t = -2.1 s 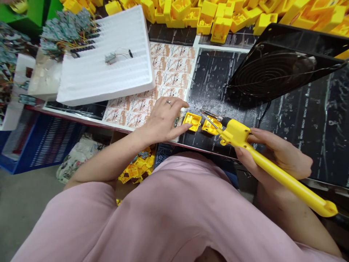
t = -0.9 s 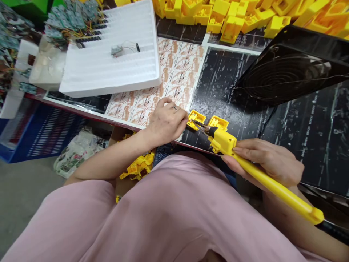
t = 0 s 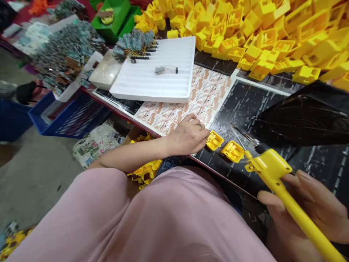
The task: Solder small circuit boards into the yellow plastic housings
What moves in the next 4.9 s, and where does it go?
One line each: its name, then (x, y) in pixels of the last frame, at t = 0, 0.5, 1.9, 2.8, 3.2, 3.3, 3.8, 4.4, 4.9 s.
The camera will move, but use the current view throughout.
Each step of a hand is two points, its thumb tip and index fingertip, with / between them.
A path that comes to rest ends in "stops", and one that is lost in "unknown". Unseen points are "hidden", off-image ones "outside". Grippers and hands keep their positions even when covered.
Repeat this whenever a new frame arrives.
yellow soldering gun: (266, 181) (261, 168) (295, 205) (287, 202) (287, 201) (285, 201) (292, 203) (272, 203) (279, 202)
yellow plastic housing: (214, 140) (212, 141) hidden hidden (207, 141) (207, 140) (208, 143) hidden hidden
yellow plastic housing: (233, 151) (232, 151) (220, 147) stops
small wired circuit board: (160, 71) (164, 70) hidden hidden (203, 146) (203, 146) (204, 150) hidden hidden
left hand: (206, 138)/(201, 138) (169, 67)/(163, 69) (212, 139)/(209, 139) (212, 138)/(207, 139) (210, 134)/(210, 136) (212, 134)/(214, 137) (214, 138)/(209, 139) (210, 144)/(204, 144) (210, 143)/(204, 144)

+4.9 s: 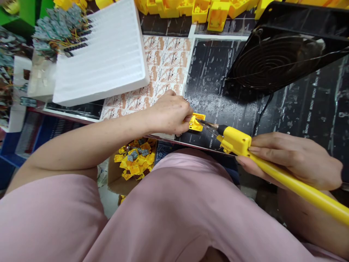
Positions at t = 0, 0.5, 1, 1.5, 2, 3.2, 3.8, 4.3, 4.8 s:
yellow soldering gun: (255, 156) (277, 148) (290, 146) (283, 141) (277, 136) (254, 126) (226, 116) (199, 116) (227, 119)
yellow plastic housing: hidden hidden hidden hidden hidden hidden (159, 120) (164, 115) (171, 118)
yellow plastic housing: hidden hidden hidden hidden hidden (186, 120) (192, 125) (187, 123) (188, 126)
yellow plastic housing: hidden hidden hidden hidden hidden (226, 131) (210, 129) (209, 130) (208, 131)
yellow plastic housing: hidden hidden hidden hidden (197, 97) (180, 89) stops
yellow plastic housing: hidden hidden hidden hidden (184, 109) (170, 83) stops
left hand: (186, 121)/(182, 123) (178, 129)/(191, 111) (145, 106)/(155, 98) (232, 5)/outside (195, 104)/(191, 85) (190, 134)/(187, 112) (167, 128)/(180, 104) (166, 127)/(167, 103) (137, 100)/(144, 97)
right hand: (244, 160)/(247, 155) (254, 142)/(283, 133) (270, 146)/(296, 126) unknown

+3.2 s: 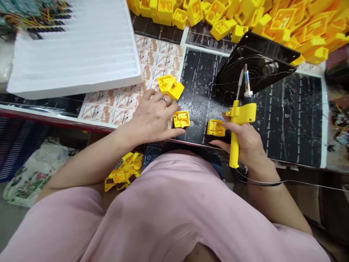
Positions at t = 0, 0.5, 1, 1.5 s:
yellow soldering gun: (238, 122) (217, 114) (194, 115) (219, 116)
yellow plastic housing: hidden (156, 117) (160, 114) (168, 116)
yellow plastic housing: (216, 128) (204, 126) stops
left hand: (186, 132)/(181, 111) (163, 126)/(176, 104) (160, 126)/(161, 102) (133, 96)/(139, 94)
right hand: (211, 141)/(220, 125) (198, 134)/(202, 117) (183, 128)/(181, 118) (201, 126)/(202, 113)

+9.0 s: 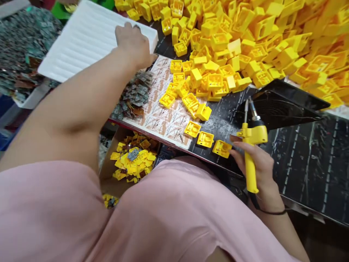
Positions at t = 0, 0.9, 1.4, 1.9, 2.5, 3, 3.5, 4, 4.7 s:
yellow soldering gun: hidden (226, 134) (229, 140) (233, 139) (232, 141) (207, 123) (245, 151) (245, 157) (244, 163)
yellow plastic housing: (192, 130) (202, 127) (193, 131) stops
yellow plastic housing: (206, 139) (211, 134) (206, 140) stops
small wired circuit board: hidden hidden hidden hidden hidden (170, 72) (174, 131) (180, 133) (180, 140)

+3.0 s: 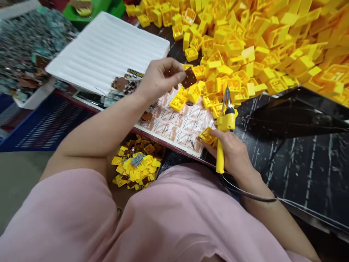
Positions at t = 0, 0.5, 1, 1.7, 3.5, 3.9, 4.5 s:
yellow soldering gun: (224, 131) (272, 165) (271, 170) (269, 178) (269, 177) (269, 175) (257, 179)
small wired circuit board: (188, 77) (186, 137) (195, 141) (195, 148) (195, 146) (195, 144) hidden
left hand: (187, 76)/(183, 80) (183, 131)/(180, 127) (194, 132)/(195, 133) (195, 139)/(196, 141) (193, 147)/(189, 136) (197, 135)/(196, 135) (200, 134)/(198, 136)
right hand: (206, 145)/(211, 134) (245, 167)/(253, 156) unknown

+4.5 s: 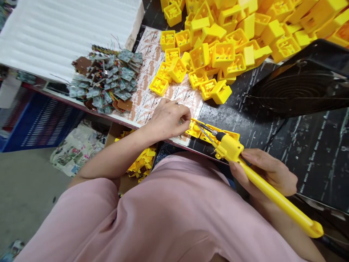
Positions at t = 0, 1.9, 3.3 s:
yellow soldering gun: (245, 167) (273, 158) hidden
left hand: (186, 119)/(186, 121) (150, 18)/(148, 34) (201, 130)/(196, 132)
right hand: (229, 160)/(242, 154) (255, 153)/(283, 144) unknown

